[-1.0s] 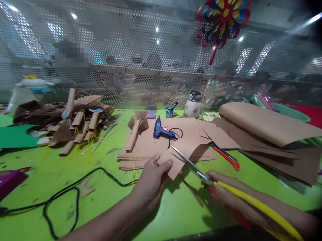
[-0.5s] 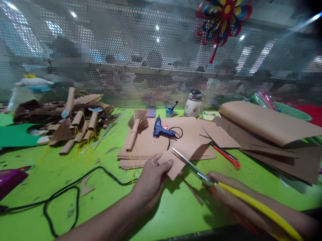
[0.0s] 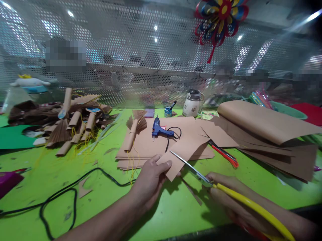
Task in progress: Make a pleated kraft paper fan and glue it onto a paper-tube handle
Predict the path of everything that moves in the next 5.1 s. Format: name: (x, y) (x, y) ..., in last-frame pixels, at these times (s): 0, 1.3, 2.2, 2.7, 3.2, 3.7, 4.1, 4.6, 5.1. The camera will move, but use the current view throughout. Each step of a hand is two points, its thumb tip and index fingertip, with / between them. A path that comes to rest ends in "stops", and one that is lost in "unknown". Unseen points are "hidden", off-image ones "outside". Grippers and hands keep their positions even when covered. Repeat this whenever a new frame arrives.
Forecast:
large scissors with yellow and red handles: (211, 184) (218, 160) (222, 159) stops
small kraft paper piece: (171, 165) (176, 168) (189, 181) (182, 161) (186, 168) (187, 172) (188, 170) (184, 173) (182, 175)
wide kraft paper strip: (193, 145) (201, 134) (220, 107) (228, 119) stops
left hand: (174, 162)/(174, 155) (176, 159)/(174, 163) (186, 173)/(180, 180) (178, 161)/(178, 166) (183, 170)/(184, 174) (187, 174)/(191, 180) (191, 175)/(188, 183) (189, 174)/(188, 184) (193, 177)/(189, 185)
right hand: (212, 191)/(212, 203) (221, 166)/(212, 156) (224, 115)/(225, 114) unknown

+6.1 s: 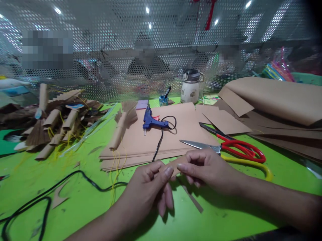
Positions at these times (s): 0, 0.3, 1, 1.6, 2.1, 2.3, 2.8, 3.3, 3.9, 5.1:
large scissors with yellow and red handles: (225, 151) (225, 151) (225, 151) (225, 151) (219, 151) (217, 151) (217, 141) (177, 161) (175, 168) (178, 169)
small kraft paper piece: (177, 165) (180, 167) (173, 162) (173, 157) (156, 138) (155, 143) (138, 132) (129, 129) (135, 134) (135, 136)
left hand: (176, 169)/(174, 185) (178, 171)/(175, 185) (170, 167)/(168, 181) (174, 158)/(170, 169) (157, 139)/(159, 148) (155, 142)/(157, 153) (142, 134)/(143, 141) (131, 132)/(137, 138) (136, 135)/(144, 135) (138, 135)/(144, 140)
right hand: (178, 168)/(186, 179) (177, 176)/(183, 180) (182, 164)/(188, 174) (183, 154)/(184, 162) unknown

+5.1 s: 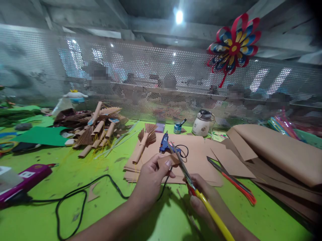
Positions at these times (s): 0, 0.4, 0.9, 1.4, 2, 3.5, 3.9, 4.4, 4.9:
left hand: (173, 160)/(174, 164) (172, 160)/(175, 166) (171, 159)/(174, 161) (169, 158)/(167, 164) (168, 156)/(165, 163) (169, 158)/(164, 165) (169, 158)/(163, 165) (171, 159)/(166, 162) (174, 162)/(170, 166)
right hand: (189, 198)/(183, 185) (190, 199)/(185, 189) (190, 198)/(184, 189) (191, 199)/(185, 190) (192, 199)/(184, 192) (190, 196)/(184, 191) (191, 195)/(186, 193) (192, 194)/(186, 189) (192, 200)/(184, 189)

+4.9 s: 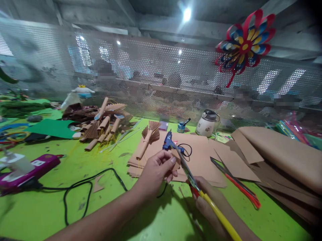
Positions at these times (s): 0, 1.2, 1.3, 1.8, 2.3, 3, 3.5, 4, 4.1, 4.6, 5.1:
large scissors with yellow and red handles: (198, 191) (198, 191) (198, 191) (198, 191) (199, 191) (199, 192) (202, 193) (205, 194) stops
right hand: (196, 197)/(187, 186) (196, 197)/(186, 185) (196, 197)/(186, 186) (195, 196)/(186, 186) (197, 196)/(187, 187) (198, 197)/(189, 189) (199, 198)/(190, 191) (200, 200)/(192, 190) (200, 200)/(192, 191) (203, 201)/(194, 194) (202, 201)/(195, 195)

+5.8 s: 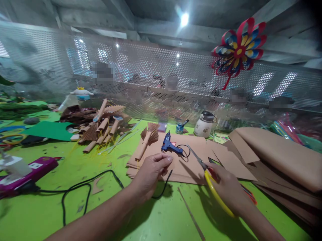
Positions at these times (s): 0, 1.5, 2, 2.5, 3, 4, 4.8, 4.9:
large scissors with yellow and red handles: (207, 171) (229, 183) stops
small kraft paper piece: (170, 161) (189, 182) (193, 181) (191, 183) (189, 181) (191, 185) (190, 177) (190, 178)
left hand: (174, 158)/(173, 162) (189, 177)/(190, 180) (194, 189)/(197, 185) (194, 186)/(189, 177) (192, 184)/(194, 188) (196, 201)/(194, 189) (188, 180)/(184, 183) (188, 180)/(184, 183)
right hand: (206, 174)/(204, 167) (188, 179)/(188, 183) (193, 180)/(198, 189) (194, 178)/(198, 186) (195, 179)/(196, 183) (191, 178)/(192, 182) (197, 171)/(198, 181) (195, 174)/(198, 182)

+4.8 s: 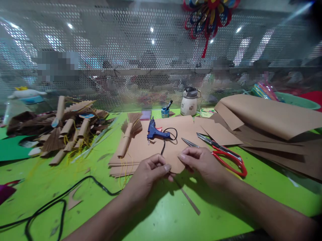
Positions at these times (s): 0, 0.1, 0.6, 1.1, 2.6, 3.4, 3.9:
small kraft paper piece: (175, 163) (175, 163) (171, 168) (171, 164) (177, 155) (176, 164) hidden
left hand: (173, 167)/(169, 171) (172, 167)/(168, 171) (177, 171)/(176, 177) (165, 156)/(172, 173) (161, 155)/(161, 152) (177, 173)/(179, 168) (171, 165)/(167, 163)
right hand: (180, 155)/(184, 164) (179, 158)/(184, 165) (174, 165)/(179, 173) (175, 159)/(181, 169) (181, 153)/(187, 161) (178, 157)/(184, 168) (188, 195)/(183, 191)

